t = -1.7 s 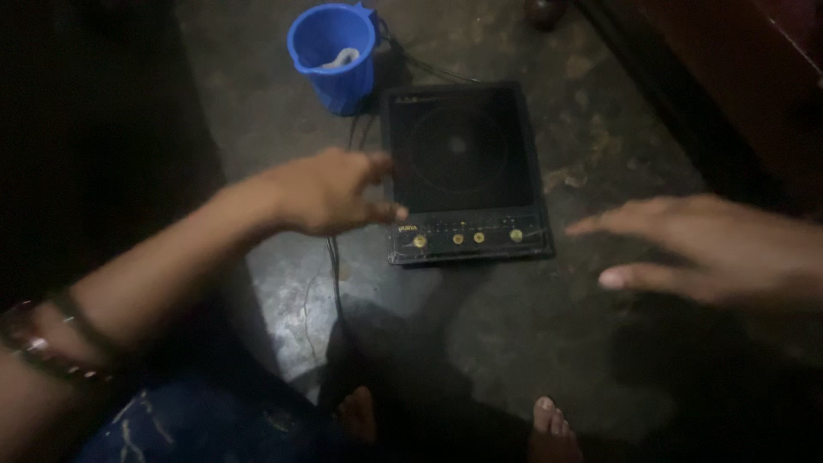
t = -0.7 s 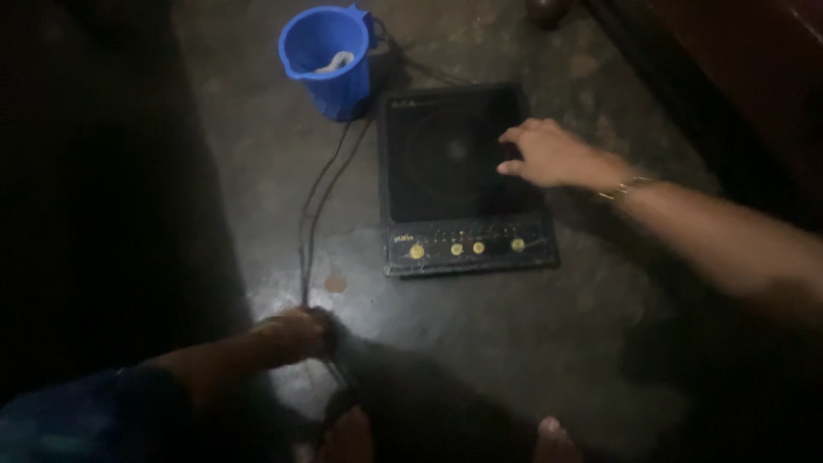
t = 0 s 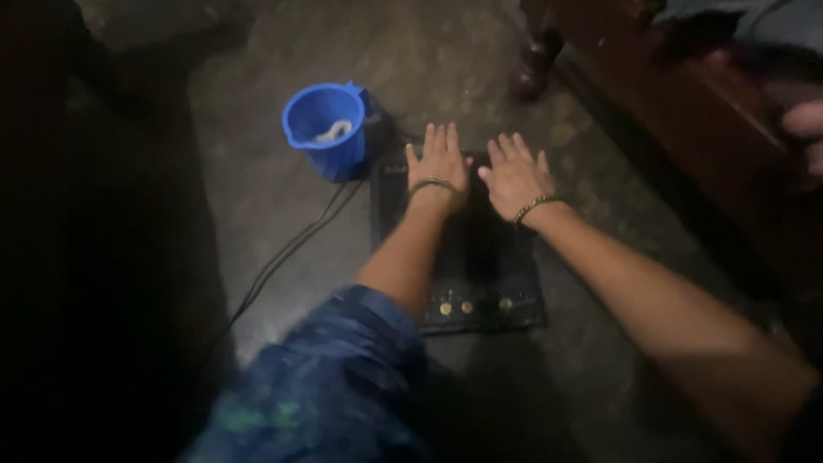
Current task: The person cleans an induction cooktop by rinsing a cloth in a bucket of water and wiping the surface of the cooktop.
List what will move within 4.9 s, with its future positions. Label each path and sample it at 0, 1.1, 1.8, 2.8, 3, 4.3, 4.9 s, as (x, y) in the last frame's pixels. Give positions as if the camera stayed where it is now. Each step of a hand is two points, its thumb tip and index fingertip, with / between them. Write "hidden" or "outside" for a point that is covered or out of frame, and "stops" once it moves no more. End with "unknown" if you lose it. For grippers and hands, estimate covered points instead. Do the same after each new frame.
small blue plastic bucket: (328, 129) (328, 129) (328, 129) (328, 129) (328, 129) (341, 87) (310, 156)
left hand: (469, 157)/(449, 122) (469, 187)/(452, 151) (462, 188)/(444, 153) (432, 183)/(409, 146) (354, 154)/(332, 115) (334, 124)/(334, 128) (307, 158)/(302, 149)
right hand: (482, 170)/(494, 139) (478, 180)/(497, 153) (486, 181)/(504, 154) (456, 183)/(463, 156) (406, 169)/(406, 143) (356, 136)/(349, 125) (325, 163)/(323, 160)

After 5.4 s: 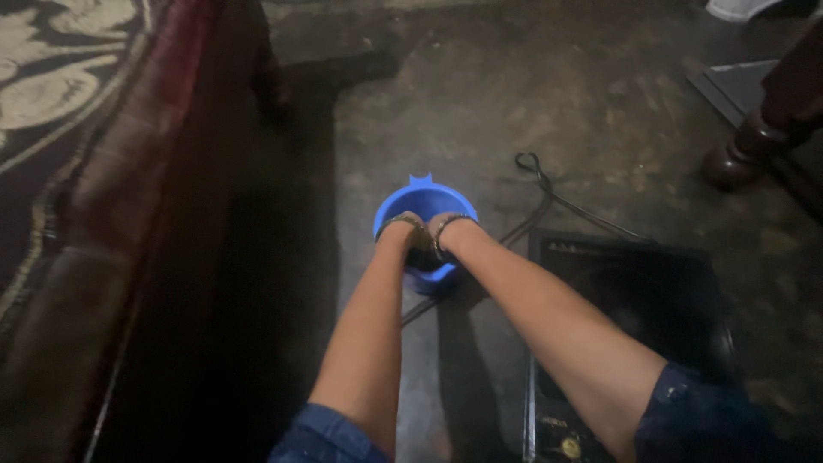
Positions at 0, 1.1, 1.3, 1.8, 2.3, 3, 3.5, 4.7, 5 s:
grey and white star-patterned cloth: hidden (409, 216) (409, 216) (410, 211) hidden hidden hidden (519, 223) (595, 267)
left hand: (423, 223)/(414, 228) (397, 192)/(401, 209) (391, 192)/(404, 201) (395, 196)/(419, 197) (409, 205)/(411, 222) (397, 208)/(409, 215) (399, 203)/(401, 214) (500, 188)/(493, 189) (574, 225)/(542, 208)
right hand: (440, 254)/(440, 245) (400, 182)/(391, 196) (398, 184)/(393, 195) (396, 208)/(403, 205) (410, 198)/(415, 207) (409, 191)/(406, 204) (414, 186)/(414, 186) (510, 186)/(501, 191) (604, 240)/(612, 237)

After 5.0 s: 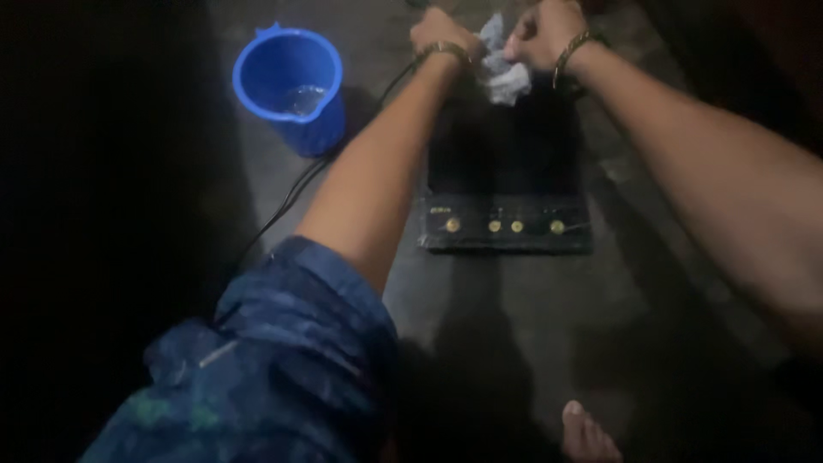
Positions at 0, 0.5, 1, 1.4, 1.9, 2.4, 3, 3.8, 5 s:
grey and white star-patterned cloth: (502, 67) (507, 104) (496, 117) (492, 127) (509, 116) (479, 84) (493, 86) (474, 86) (531, 134)
left hand: (484, 34)/(455, 24) (489, 106)/(475, 91) (467, 173)/(444, 109) (459, 162)/(414, 131) (462, 169)/(429, 102) (460, 167)/(458, 123) (473, 166)/(441, 100) (467, 161)/(437, 97) (470, 174)/(445, 111)
right hand: (513, 51)/(520, 47) (559, 97)/(559, 84) (477, 138)/(481, 101) (487, 136)/(488, 103) (504, 135)/(519, 102) (478, 93)/(477, 66) (491, 85)/(499, 61) (469, 96)/(471, 67) (524, 161)/(540, 125)

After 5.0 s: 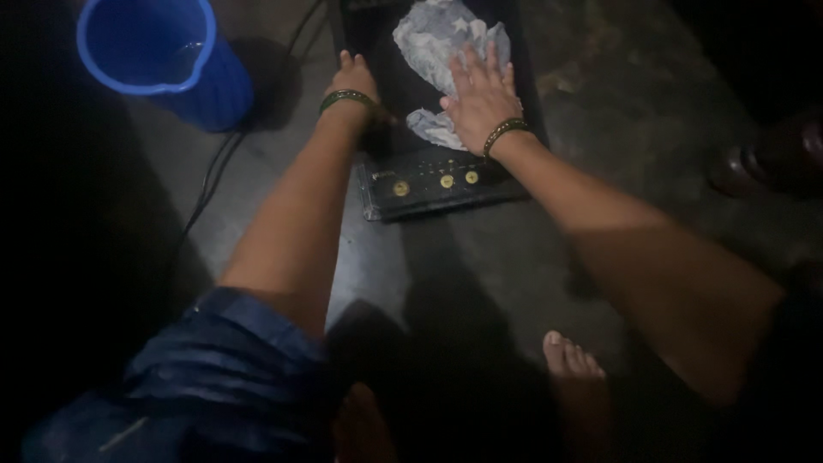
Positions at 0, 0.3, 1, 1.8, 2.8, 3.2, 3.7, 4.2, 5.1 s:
left hand: (394, 123)/(352, 53) (394, 129)/(351, 60) (395, 129)/(350, 61) (390, 129)/(348, 63) (392, 127)/(351, 63) (391, 127)/(351, 64) (387, 121)/(351, 65) (389, 132)/(350, 64) (379, 115)/(353, 70)
right hand: (445, 100)/(455, 55) (440, 112)/(448, 63) (439, 112)/(440, 66) (439, 117)/(438, 69) (439, 116)/(440, 69) (439, 115)/(438, 69) (439, 121)/(438, 74) (440, 119)/(438, 70) (430, 122)/(430, 69)

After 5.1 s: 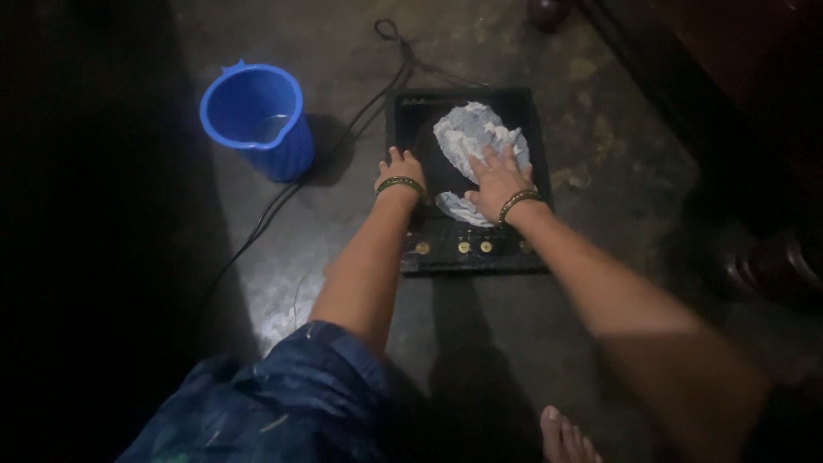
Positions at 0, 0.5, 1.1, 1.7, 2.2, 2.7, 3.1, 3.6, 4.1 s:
grey and white star-patterned cloth: (478, 157) (481, 160) (480, 152) (454, 150) (494, 147) (441, 125) (487, 124) (426, 118) (421, 142)
left hand: (422, 185)/(404, 147) (417, 174)/(408, 150) (426, 192)/(409, 150) (430, 176)/(414, 149) (437, 207)/(412, 148) (422, 170)/(410, 147) (433, 209)/(411, 147) (424, 185)/(415, 151) (433, 203)/(380, 149)
right hand: (467, 197)/(472, 155) (465, 201)/(471, 156) (463, 184)/(464, 146) (445, 185)/(436, 150) (485, 171)/(492, 137) (428, 155)/(424, 124) (469, 132)/(478, 105) (416, 129)/(408, 105) (414, 163)/(399, 141)

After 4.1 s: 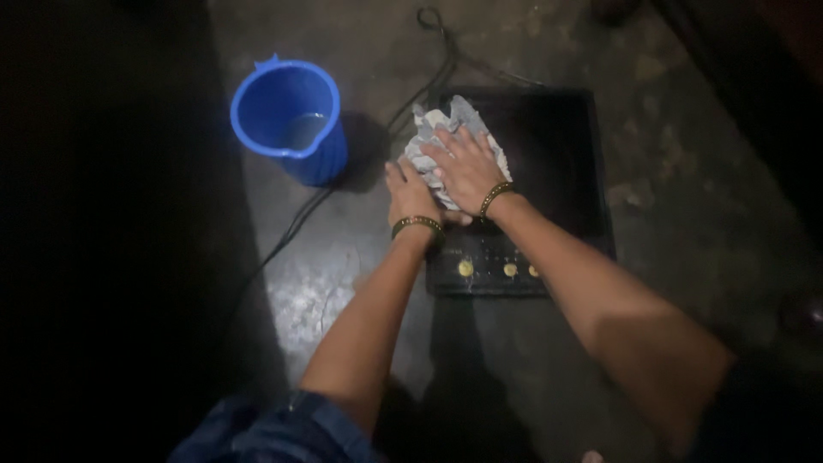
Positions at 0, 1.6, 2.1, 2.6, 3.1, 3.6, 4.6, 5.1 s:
grey and white star-patterned cloth: (450, 148) (667, 136) (541, 302) (496, 229) (492, 164) (490, 133) (507, 165) (514, 156)
right hand: (441, 172)/(425, 147) (732, 105)/(743, 34) (563, 265)/(554, 231) (470, 263)/(462, 219) (480, 184)/(475, 148) (476, 142)/(490, 108) (501, 176)/(518, 142) (501, 172)/(525, 136)

